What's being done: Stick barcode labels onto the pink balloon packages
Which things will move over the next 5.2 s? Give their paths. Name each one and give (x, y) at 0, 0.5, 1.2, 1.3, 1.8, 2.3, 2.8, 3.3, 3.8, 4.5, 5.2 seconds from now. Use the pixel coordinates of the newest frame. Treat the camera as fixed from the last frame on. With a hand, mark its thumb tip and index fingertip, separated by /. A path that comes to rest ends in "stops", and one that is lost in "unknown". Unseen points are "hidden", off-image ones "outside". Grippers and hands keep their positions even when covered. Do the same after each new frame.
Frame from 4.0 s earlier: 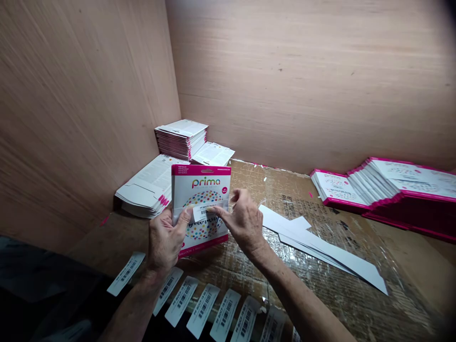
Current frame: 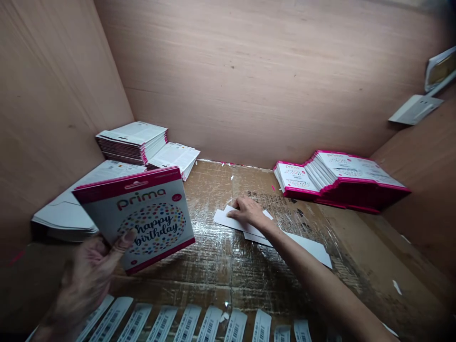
bundle of pink balloon packages: (142, 220) (158, 231) (180, 235) (180, 237) (177, 243) (182, 231) (197, 238) (198, 237) (213, 222) (217, 236) (205, 243)
white paper strip: (274, 236) (281, 236) (261, 212) (239, 224) (216, 231) (192, 233) (196, 241) (193, 239) (205, 225) (206, 241) (199, 244)
left hand: (139, 227)/(134, 226) (151, 232)/(145, 228) (171, 234)/(166, 234) (176, 234)/(169, 235) (171, 241)/(170, 239) (172, 235)/(171, 224) (190, 242)/(183, 236) (161, 222)/(162, 225) (161, 209)/(179, 206) (190, 231)/(197, 230) (190, 236)/(188, 242)
right hand: (231, 213)/(236, 211) (240, 216)/(245, 211) (236, 202)/(233, 204) (215, 217)/(221, 224) (182, 231)/(196, 236) (209, 226)/(220, 220) (205, 237)/(203, 230) (211, 237)/(207, 229) (217, 226)/(214, 223) (217, 238)/(212, 233) (211, 244)/(204, 234)

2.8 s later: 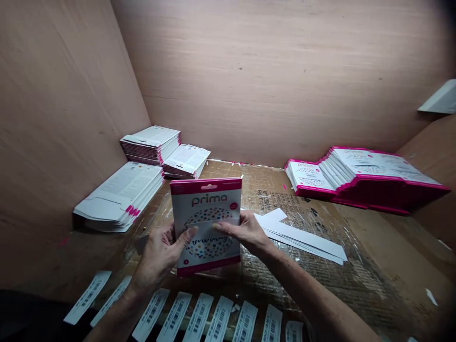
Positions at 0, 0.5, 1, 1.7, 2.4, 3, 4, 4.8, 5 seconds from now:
bundle of pink balloon packages: (207, 226) (215, 224) (219, 214) (212, 227) (210, 230) (22, 232) (183, 218) (204, 210) (250, 191)
white paper strip: (207, 231) (204, 229) (215, 217) (216, 231) (210, 234) hidden (162, 221) (215, 206) (261, 186)
white barcode label: (88, 296) (88, 296) (88, 296) (88, 296) (88, 296) (88, 296) (173, 219) (216, 206) (263, 186)
left hand: (201, 232)/(195, 228) (176, 214)/(177, 218) (176, 202)/(191, 202) (202, 223)/(208, 223) (202, 227)/(200, 234) outside (161, 217)/(157, 227) (219, 208)/(211, 203) (245, 198)/(233, 193)
right hand: (215, 229)/(213, 223) (221, 229)/(217, 223) (227, 220)/(224, 218) (226, 231)/(222, 227) (221, 235)/(215, 228) (111, 272)/(118, 276) (182, 217)/(193, 221) (226, 205)/(223, 201) (280, 186)/(275, 188)

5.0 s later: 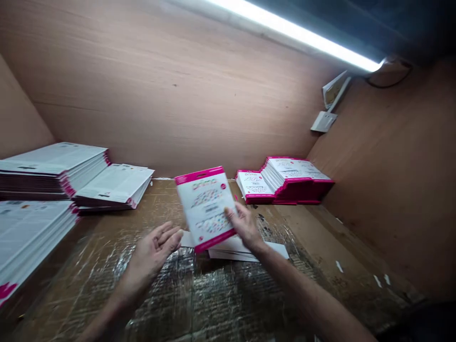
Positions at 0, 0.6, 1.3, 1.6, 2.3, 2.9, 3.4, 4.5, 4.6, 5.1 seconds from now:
bundle of pink balloon packages: (207, 208) (264, 185) (260, 182) stops
bundle of pink balloon packages: (53, 159) (53, 159) (53, 159) (39, 167) (30, 153) (131, 272) (148, 271) (118, 281) (121, 281) (118, 284)
white paper strip: hidden hidden hidden hidden hidden (217, 265) (217, 265) (202, 239) (170, 264) (124, 290)
left hand: (184, 233)/(176, 224) (11, 316)/(33, 301) outside outside outside (91, 292)/(109, 262) (124, 302)/(124, 301) (89, 298)/(94, 294) (95, 296)/(102, 293) (86, 305)/(95, 302)
right hand: (225, 207)/(224, 206) (233, 191)/(235, 191) (38, 181)/(64, 172) (33, 182)/(60, 174) (52, 157)/(53, 156) (142, 279)/(145, 241) (156, 292)/(155, 274) (184, 228)/(184, 232) (159, 249)/(168, 252) (115, 278)/(136, 262)

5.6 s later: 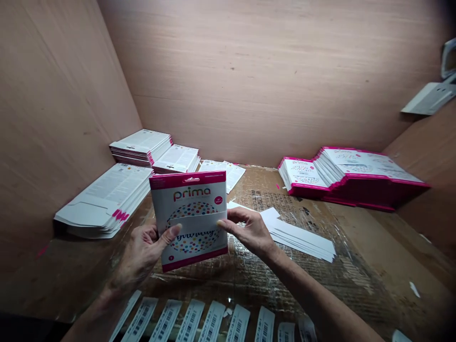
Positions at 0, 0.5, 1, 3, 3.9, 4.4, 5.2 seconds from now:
bundle of pink balloon packages: (192, 219) (213, 222) (212, 227) (19, 235) (177, 213) (175, 213) (295, 170)
white paper strip: (199, 223) (210, 227) (203, 227) outside (152, 229) (158, 225) (300, 169)
white barcode label: (126, 314) (126, 314) (126, 314) (126, 314) (170, 224) (175, 219) (300, 170)
left hand: (183, 227)/(181, 229) (198, 230)/(197, 234) (181, 212)/(185, 217) outside (149, 215)/(159, 220) (153, 215)/(159, 223) (220, 195)/(209, 191)
right hand: (218, 222)/(218, 220) (224, 222)/(222, 221) (224, 226)/(218, 224) (125, 285)/(128, 289) (182, 219)/(194, 219) (183, 215)/(201, 200) (310, 170)/(310, 172)

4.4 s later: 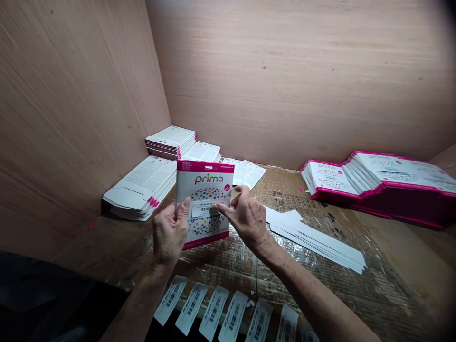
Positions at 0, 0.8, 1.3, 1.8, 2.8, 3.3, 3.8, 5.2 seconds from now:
bundle of pink balloon packages: (204, 203) (320, 174) (335, 176) stops
bundle of pink balloon packages: (171, 137) (171, 137) (171, 137) (171, 137) (171, 137) (165, 138) (166, 129) (224, 217)
few loose white-backed balloon packages: (247, 173) (247, 173) (247, 173) (237, 172) (179, 132) (155, 134) hidden hidden
white paper strip: (204, 208) (329, 173) hidden hidden hidden hidden hidden hidden
white barcode label: (207, 208) (332, 173) hidden hidden hidden hidden hidden hidden
left hand: (191, 202)/(193, 210) (252, 190)/(235, 186) (180, 209)/(177, 206) (153, 219)/(158, 218) (147, 229)/(161, 231) unknown
right hand: (215, 205)/(229, 193) (343, 174)/(342, 176) (285, 177)/(294, 171) (244, 179)/(249, 178) (196, 140)/(197, 142) (164, 149)/(173, 143) (171, 133)/(172, 135) (224, 225)/(224, 221)

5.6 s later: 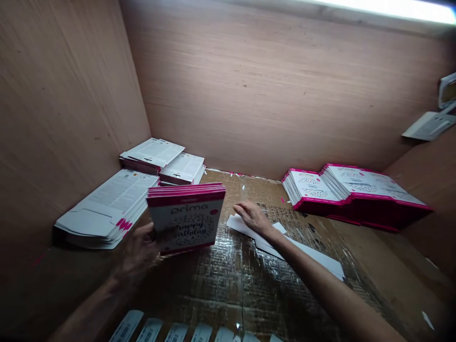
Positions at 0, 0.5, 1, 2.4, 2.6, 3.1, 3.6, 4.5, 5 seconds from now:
bundle of pink balloon packages: (187, 220) (174, 226) (212, 245) (205, 227) (212, 227) (217, 227) (219, 232) (227, 231) (230, 234)
white paper strip: (289, 244) (294, 235) (246, 237) (216, 232) (219, 238) (222, 234) (221, 248) (226, 246) (228, 242)
left hand: (179, 233)/(176, 227) (175, 226)/(167, 225) (208, 244)/(207, 243) (201, 232)/(196, 223) (203, 236)/(201, 225) (213, 232)/(206, 226) (218, 253)/(211, 253) (212, 245)/(213, 247) (208, 229)/(202, 223)
right hand: (233, 215)/(233, 219) (254, 215)/(254, 217) (215, 234)/(226, 241) (238, 224)/(234, 226) (233, 231)/(229, 232) (234, 228)/(230, 233) (234, 244)/(230, 238) (238, 243)/(234, 236) (238, 244)/(233, 237)

